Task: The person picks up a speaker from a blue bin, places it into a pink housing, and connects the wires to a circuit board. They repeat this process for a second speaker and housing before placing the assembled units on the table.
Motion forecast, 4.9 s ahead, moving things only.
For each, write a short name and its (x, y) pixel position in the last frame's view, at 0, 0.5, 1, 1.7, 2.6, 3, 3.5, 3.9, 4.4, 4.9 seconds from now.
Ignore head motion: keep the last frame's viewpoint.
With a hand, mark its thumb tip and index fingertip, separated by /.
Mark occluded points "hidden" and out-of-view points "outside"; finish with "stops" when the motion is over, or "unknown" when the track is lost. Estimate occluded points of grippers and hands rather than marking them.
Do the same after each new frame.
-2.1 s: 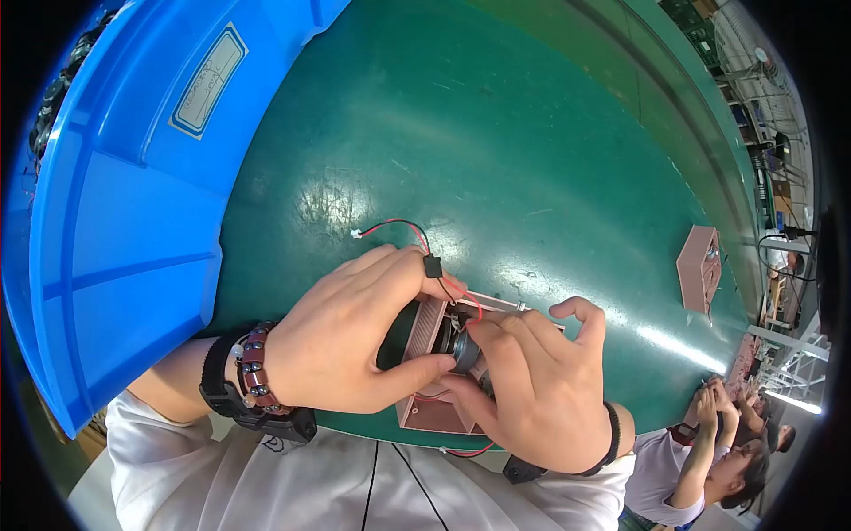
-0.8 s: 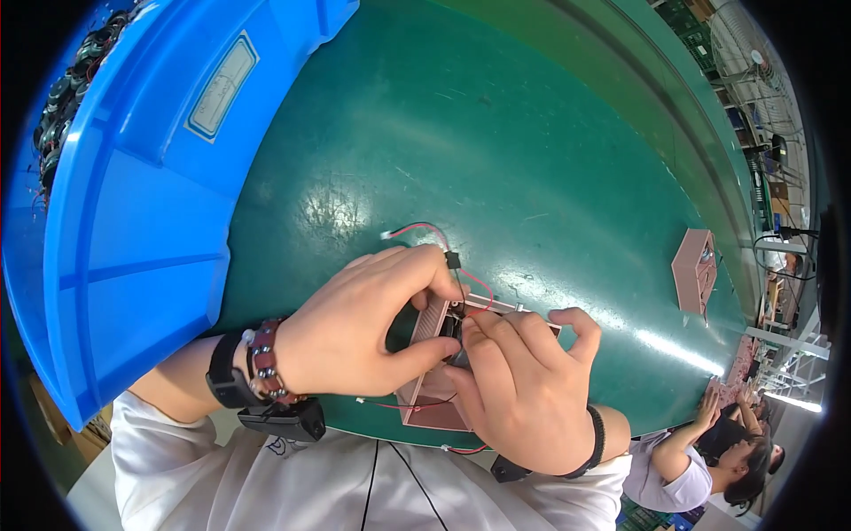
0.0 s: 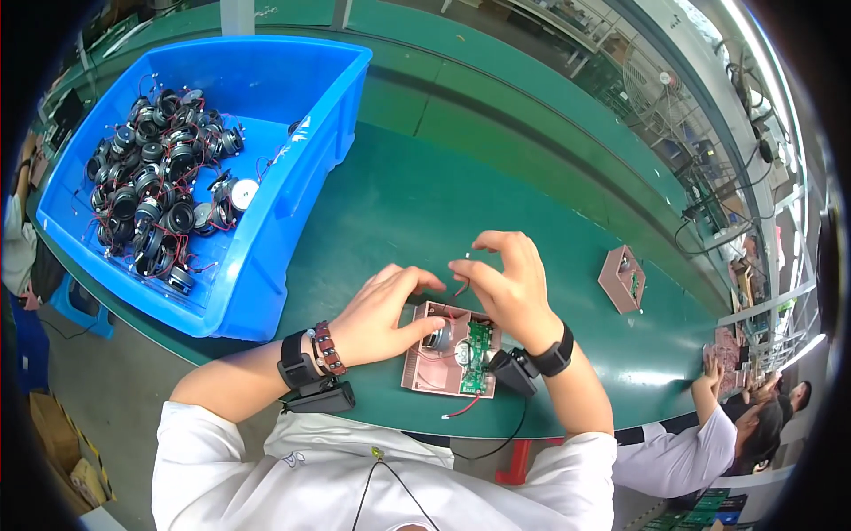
pink housing with circuit board: (452, 350) (455, 356) (455, 356) (451, 352) (451, 350) (452, 349) (452, 348) (453, 348) (452, 346) (568, 271)
round speaker with wires: (436, 333) hidden hidden (432, 335) (433, 335) (432, 335) (431, 335) (429, 336) (431, 330) (574, 260)
left hand: (439, 325)/(432, 288) (478, 305)/(468, 301) (476, 310)/(464, 307) (437, 332)/(432, 305) (432, 330)/(435, 303) unknown
right hand: (467, 272)/(450, 257) (478, 307)/(504, 263) (486, 305)/(489, 302) (471, 337)/(473, 331) (470, 335)/(473, 332) (472, 330)/(475, 326) (474, 333)/(479, 330) (474, 327)/(474, 319) (442, 376)/(456, 362) (567, 300)/(572, 285)

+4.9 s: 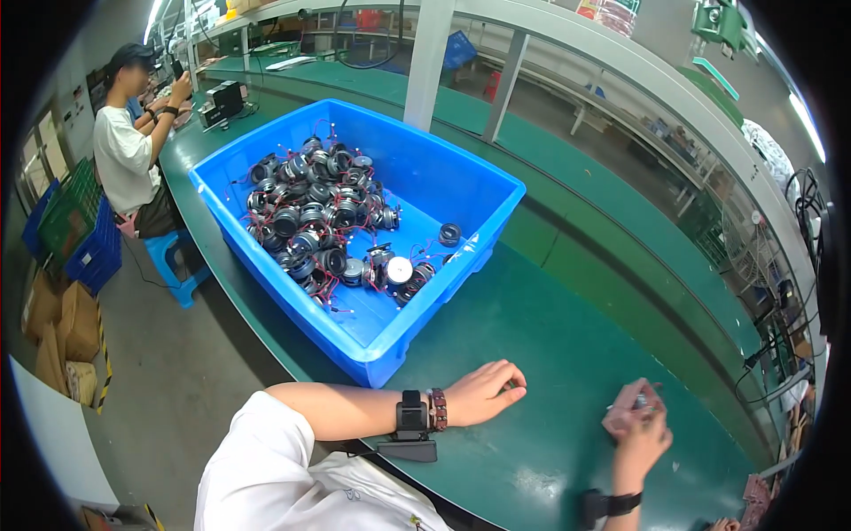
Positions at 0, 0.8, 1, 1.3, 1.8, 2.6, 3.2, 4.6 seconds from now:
pink housing with circuit board: (633, 409) (685, 428) stops
pink housing with circuit board: hidden (516, 217) (518, 222) (533, 227) (518, 355) (527, 365) (505, 431) (512, 432)
round speaker with wires: (449, 235) (449, 235) (449, 235) (449, 235) (449, 235) (475, 272) (521, 343) (589, 395)
left hand: (519, 390)/(517, 383) (520, 417)/(515, 417) (522, 424)/(511, 427) (529, 419)/(516, 425) (540, 404)/(537, 388) (540, 421)/(532, 415) (529, 442)/(542, 397) (511, 406)/(532, 381)
right hand: (625, 437)/(633, 424) (518, 310)/(530, 292) (517, 252)/(528, 228) (541, 244)/(544, 230) (571, 365)/(577, 358) (446, 244)/(448, 242) (564, 275)/(563, 288) (558, 415)/(589, 382)

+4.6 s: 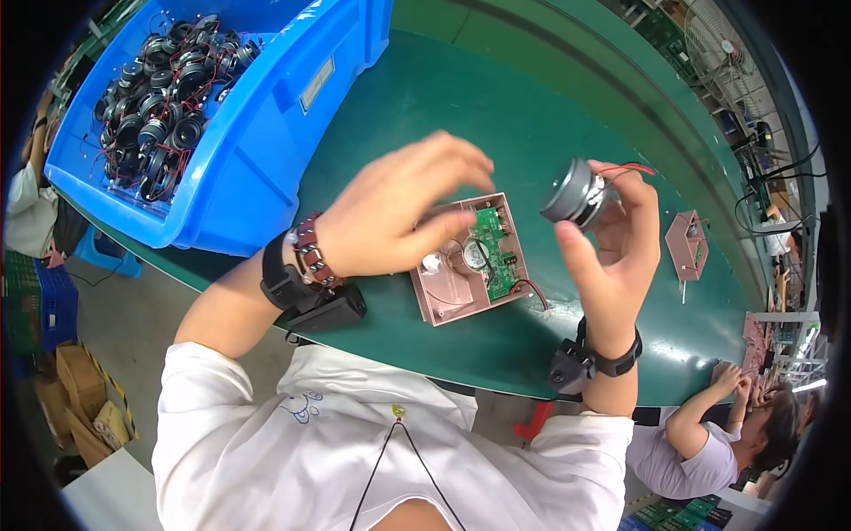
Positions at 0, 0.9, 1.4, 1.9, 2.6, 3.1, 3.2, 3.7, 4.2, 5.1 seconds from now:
pink housing with circuit board: (467, 259) (467, 259) (467, 259) (467, 259) (462, 254) (456, 262) (455, 263) (448, 270) (460, 273) (458, 265)
round speaker with wires: (577, 195) (565, 233) (501, 221) (494, 212) (529, 161) (445, 217) (442, 227) (429, 240) (431, 243) (436, 248)
left hand: (460, 228)/(480, 185) (491, 224)/(494, 202) (495, 262)/(490, 185) (475, 254)/(470, 184) (422, 279)/(417, 238) (433, 344)/(417, 293) (436, 349)/(423, 295) (415, 349)/(420, 317) (411, 349)/(422, 321) (412, 329)/(423, 311)
right hand: (534, 231)/(572, 174) (523, 230)/(575, 184) (484, 265)/(518, 185) (491, 253)/(503, 184) (503, 197)/(532, 149) (458, 245)/(456, 189) (458, 265)/(457, 210) (446, 279)/(449, 226) (451, 281)/(449, 230) (448, 282)/(455, 237)

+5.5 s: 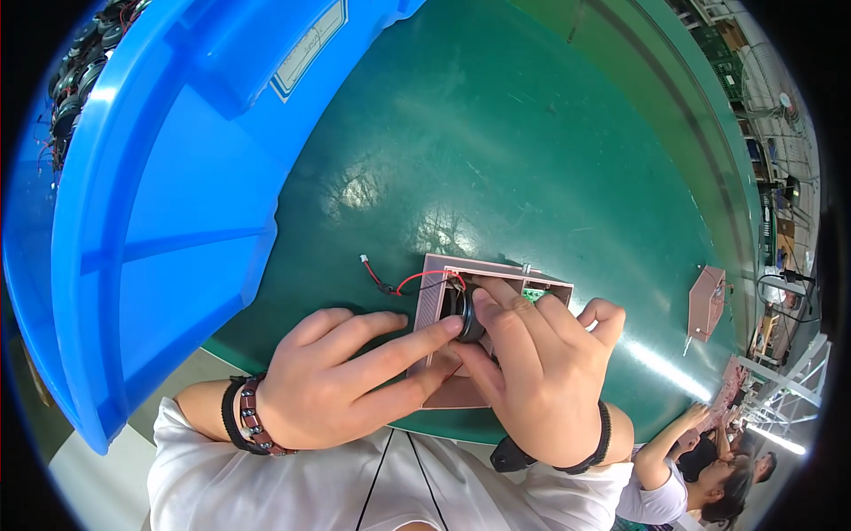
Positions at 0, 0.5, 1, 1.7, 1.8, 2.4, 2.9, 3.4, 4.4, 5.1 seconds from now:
left hand: (419, 394)/(438, 369) (410, 380)/(434, 339) (384, 385)/(392, 350) (504, 231)/(499, 224) (506, 232)/(497, 231) (505, 251)/(494, 243) (501, 262)/(491, 252) (520, 277)/(516, 227) (500, 288)/(508, 279) (498, 290)/(503, 280)
right hand: (468, 347)/(489, 305) (474, 320)/(480, 285) (431, 241)/(410, 192) (561, 221)/(587, 191) (557, 224)/(579, 198) (535, 248)/(549, 240) (535, 259)/(550, 255) (525, 292)/(536, 286) (515, 301)/(524, 290) (524, 285)/(539, 279)

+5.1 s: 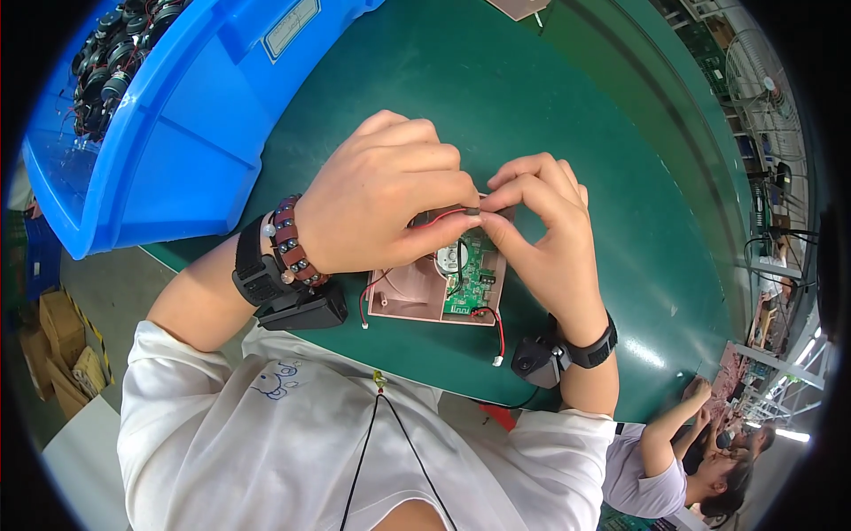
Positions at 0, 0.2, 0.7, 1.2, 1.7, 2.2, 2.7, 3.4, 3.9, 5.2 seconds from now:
pink housing with circuit board: (439, 269) (439, 269) (439, 269) (439, 269) (447, 245) (666, 257) (691, 274) stops
pink housing with circuit board: (520, 7) (520, 7) (520, 7) (520, 7) (520, 7) (520, 7) (627, 16) (443, 212) (456, 251) (462, 279)
left hand: (453, 217)/(456, 204) (461, 217)/(459, 193) (460, 171)/(457, 148) (449, 153)/(453, 141) (431, 103)/(429, 88) (442, 246)/(458, 222) (469, 224)/(474, 201) (473, 267)/(478, 231) (463, 267)/(459, 249) (464, 231)/(487, 159)
right hand: (482, 220)/(493, 209) (476, 224)/(486, 214) (480, 224)/(487, 213) (475, 224)/(489, 216) (452, 320)/(471, 312) (664, 213)/(681, 196) (619, 93)/(630, 91) (133, 42)/(132, 25) (209, 76)/(222, 51) (491, 221)/(523, 165)

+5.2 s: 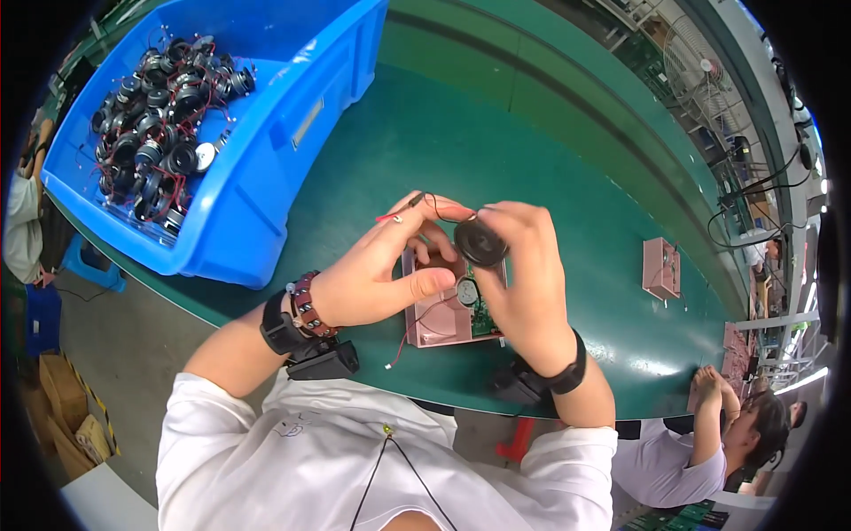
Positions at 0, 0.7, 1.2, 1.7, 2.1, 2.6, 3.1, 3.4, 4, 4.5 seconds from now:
round speaker with wires: (480, 243) (468, 275) (454, 276) (437, 282) (434, 285) (435, 289) (433, 292) (432, 294) (434, 289) (433, 298)
left hand: (449, 264)/(456, 212) (451, 307)/(452, 223) (408, 320)/(406, 250) (414, 333)/(419, 241) (411, 341)/(419, 243) (414, 343)/(412, 244) (412, 346)/(403, 249) (411, 351)/(383, 281) (405, 318)/(407, 297) (383, 321)/(407, 313)
right hand: (467, 258)/(481, 211) (470, 304)/(465, 247) (450, 310)/(455, 249) (437, 314)/(452, 266) (438, 311)/(452, 270) (437, 317)/(451, 273) (440, 317)/(452, 278) (435, 319)/(451, 279) (439, 314)/(449, 284) (491, 236)/(479, 201)

